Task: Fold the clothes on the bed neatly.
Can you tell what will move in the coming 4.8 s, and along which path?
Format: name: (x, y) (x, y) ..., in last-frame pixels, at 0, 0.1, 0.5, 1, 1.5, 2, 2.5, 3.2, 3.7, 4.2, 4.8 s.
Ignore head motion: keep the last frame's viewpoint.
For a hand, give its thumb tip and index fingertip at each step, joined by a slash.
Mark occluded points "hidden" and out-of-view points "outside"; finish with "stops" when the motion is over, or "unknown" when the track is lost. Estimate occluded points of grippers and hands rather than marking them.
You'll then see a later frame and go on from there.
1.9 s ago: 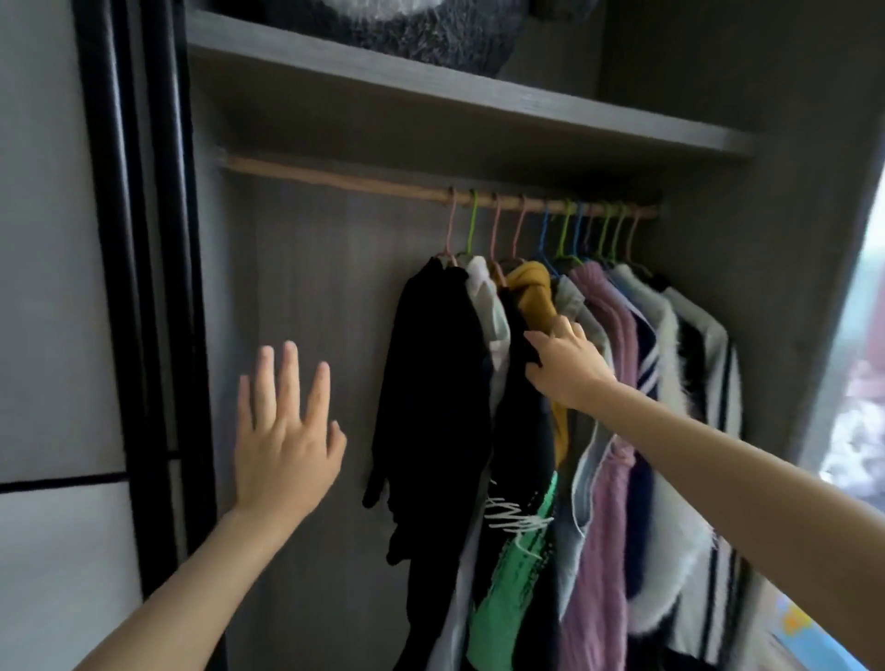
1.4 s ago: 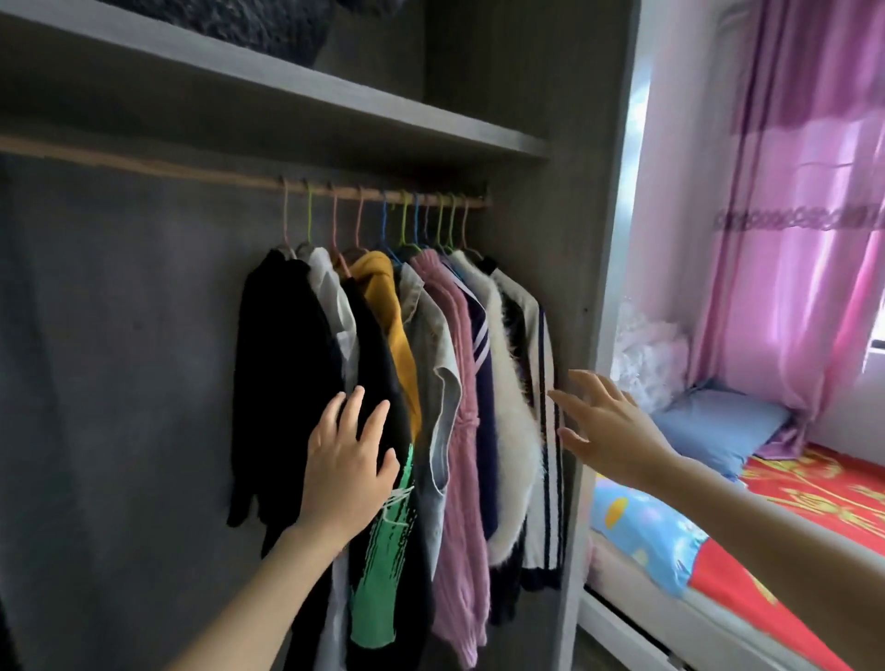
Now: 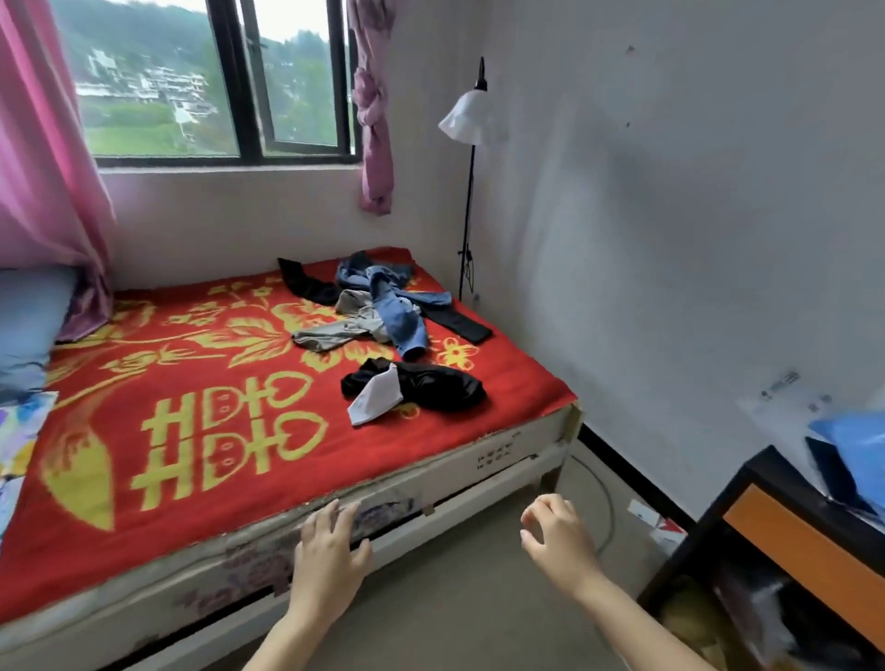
black T-shirt with a gray square print: hidden hidden outside outside outside outside hidden (465, 432) (157, 373) (30, 378) (116, 295)
left hand: (369, 525)/(357, 486) (402, 496)/(394, 461) (607, 551)/(615, 520) outside outside outside outside (364, 351)/(379, 346) (142, 267)/(152, 260) (25, 289)/(17, 253) (28, 322)/(29, 325)
right hand: (521, 527)/(523, 518) (545, 521)/(549, 513) outside outside outside outside unknown

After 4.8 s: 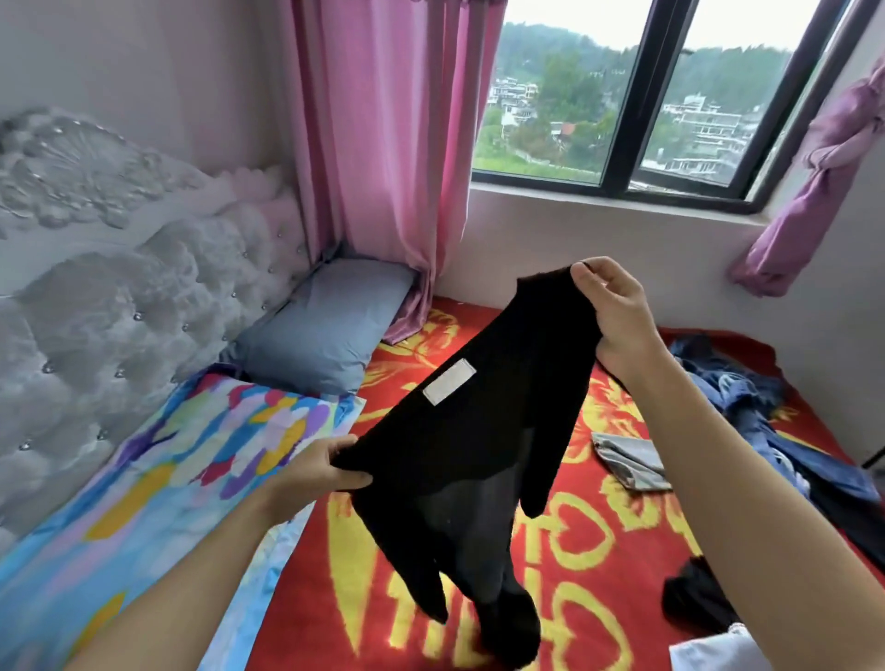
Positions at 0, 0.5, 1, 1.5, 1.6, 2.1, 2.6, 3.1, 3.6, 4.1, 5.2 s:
black T-shirt with a gray square print: (477, 450) (446, 403) (355, 503) (351, 575) (386, 547) (427, 507) (426, 533) (428, 527) (425, 526) (410, 574) (420, 532)
left hand: (373, 485)/(372, 468) (304, 306)/(298, 298) (203, 379)/(182, 368) (278, 427)/(268, 423) (314, 407)/(310, 400) (394, 448)/(368, 416) (307, 610)/(291, 592) (293, 619)/(290, 620) (257, 625)/(255, 635) (277, 629)/(267, 644) (451, 528)/(454, 502)
right hand: (567, 270)/(568, 278) (657, 292)/(667, 308) (605, 388)/(637, 388) (547, 460)/(567, 484) (544, 433)/(561, 463) (508, 456)/(528, 440) (502, 664)/(523, 667) outside outside outside (563, 507)/(568, 503)

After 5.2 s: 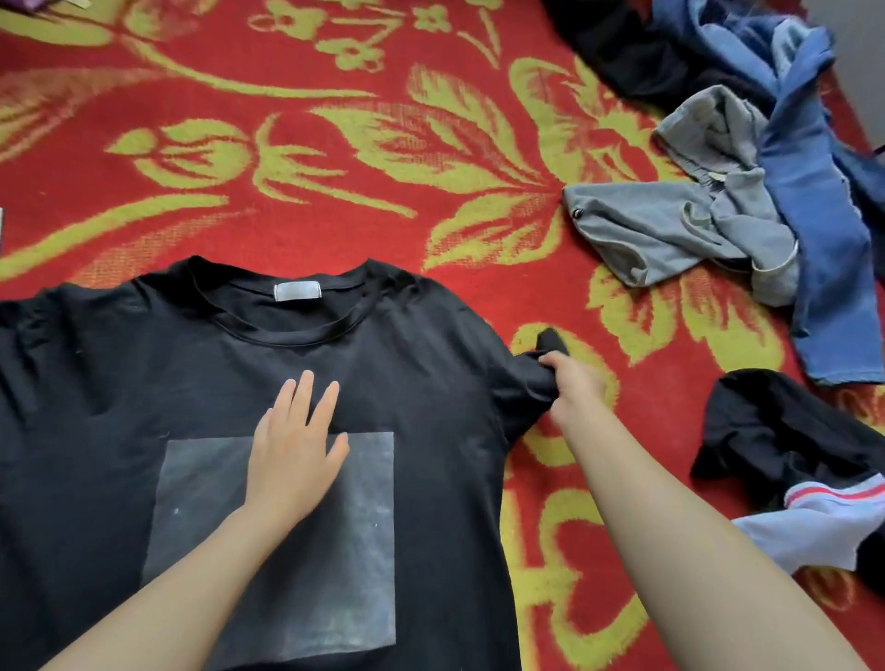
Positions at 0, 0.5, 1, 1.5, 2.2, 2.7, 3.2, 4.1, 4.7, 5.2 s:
black T-shirt with a gray square print: (270, 484) (273, 475) (276, 475) (273, 474) (261, 503) (256, 500) (259, 497) (268, 526) (250, 507) (212, 511)
left hand: (332, 461)/(324, 405) (358, 433)/(342, 378) (363, 446)/(344, 382) (363, 457)/(345, 385) (339, 409)/(333, 387) (343, 398)/(327, 389) (319, 415)/(279, 400) (94, 492)/(42, 463) (3, 379)/outside outside
right hand: (538, 362)/(550, 357) (571, 389)/(622, 399) (625, 342)/(628, 342) (598, 383)/(638, 400) (395, 458)/(406, 431) (482, 542)/(471, 460) (435, 436)/(448, 411) (353, 454)/(368, 416) (208, 458)/(230, 403) (212, 480)/(230, 404)

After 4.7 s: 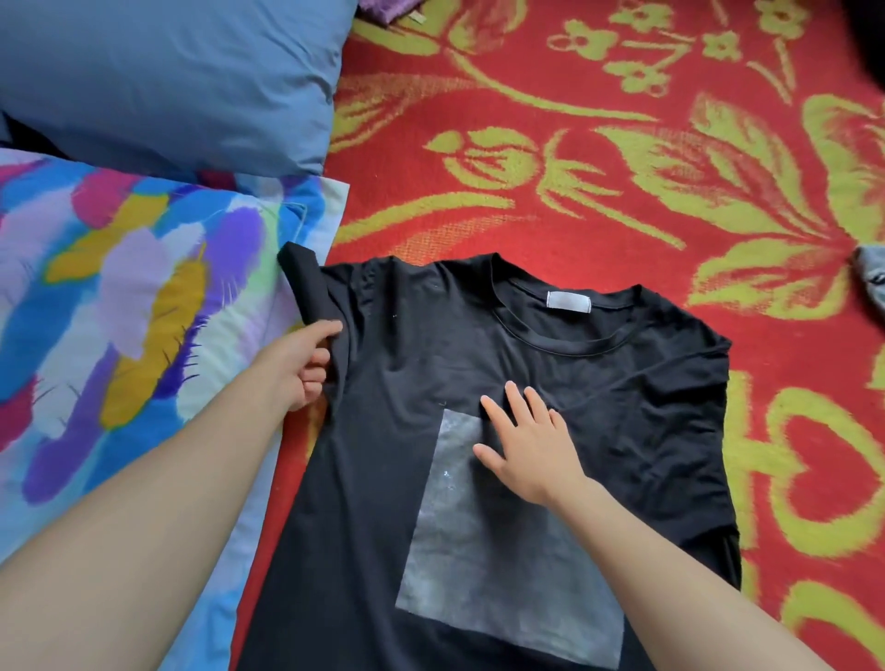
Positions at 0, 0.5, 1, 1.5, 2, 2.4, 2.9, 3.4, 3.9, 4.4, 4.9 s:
black T-shirt with a gray square print: (505, 491) (498, 488) (504, 495) (504, 490) (508, 492) (507, 474) (506, 469) (508, 474) (512, 476) (511, 476) (515, 465)
left hand: (341, 325)/(325, 339) (253, 306)/(228, 274) (382, 455)/(385, 382) (331, 425)/(335, 418) (348, 436)/(358, 412) (387, 305)/(374, 292) (396, 279)/(365, 252) (403, 309)/(371, 266) (399, 293)/(400, 291) (381, 275)/(393, 275) (400, 279)/(400, 275)
right hand: (476, 436)/(484, 389) (469, 455)/(485, 390) (468, 457)/(485, 393) (437, 363)/(454, 370) (496, 407)/(512, 408) (473, 399)/(502, 409) (491, 398)/(522, 355) (461, 432)/(461, 442) (576, 380)/(570, 347) (498, 462)/(461, 429) (703, 340)/(697, 321)

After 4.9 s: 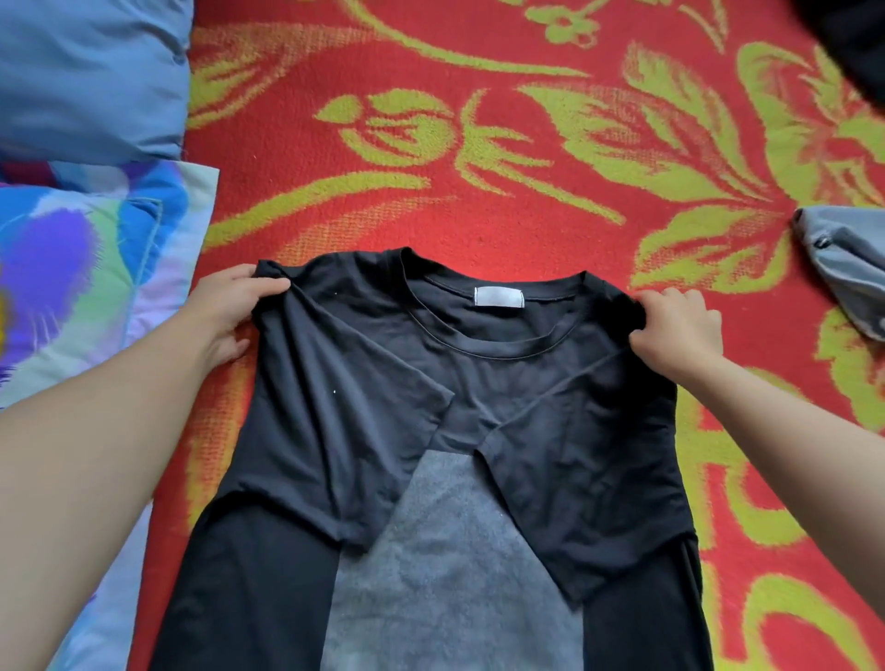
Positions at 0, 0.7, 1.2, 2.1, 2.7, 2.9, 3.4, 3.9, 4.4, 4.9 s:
black T-shirt with a gray square print: (454, 491) (444, 661) (440, 651) outside outside outside outside outside outside outside
left hand: (297, 284)/(293, 281) (165, 595)/(208, 559) (319, 520)/(337, 463) (149, 659)/(161, 613) (230, 592)/(264, 493) (197, 593)/(208, 564) outside outside outside outside
right hand: (649, 326)/(642, 304) (682, 663)/(690, 632) (633, 507)/(626, 432) (762, 617)/(762, 607) (661, 576)/(634, 501) (678, 562)/(678, 554) outside outside outside/(757, 668) outside

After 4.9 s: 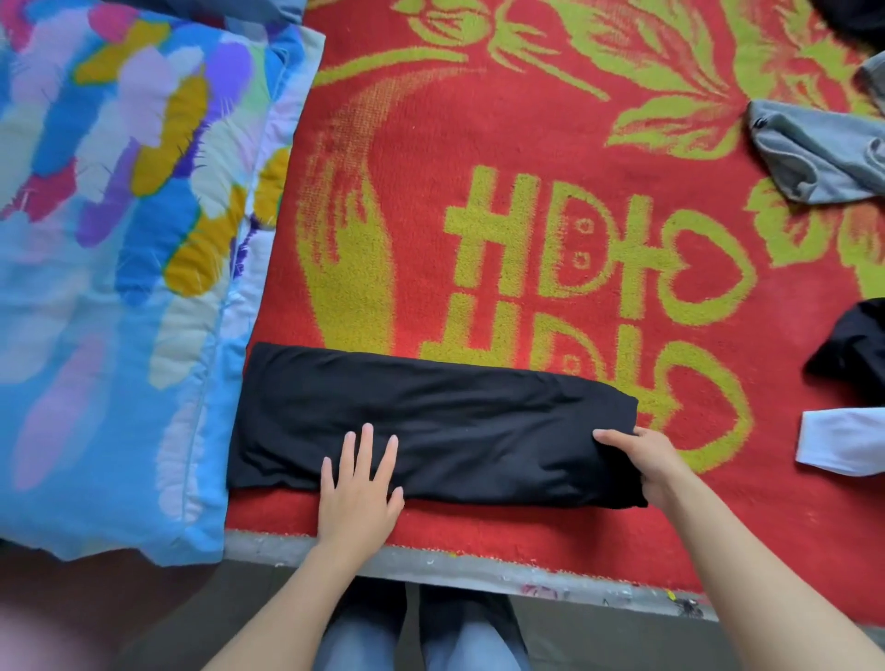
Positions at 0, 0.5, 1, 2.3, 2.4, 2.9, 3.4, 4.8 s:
black T-shirt with a gray square print: (436, 427) (333, 415) (329, 421) outside outside hidden hidden outside
left hand: (395, 511)/(387, 459) (227, 483)/(193, 450) (343, 528)/(329, 434) outside outside unknown
right hand: (587, 436)/(591, 433) (257, 417)/(299, 368) (457, 505)/(374, 455) outside unknown

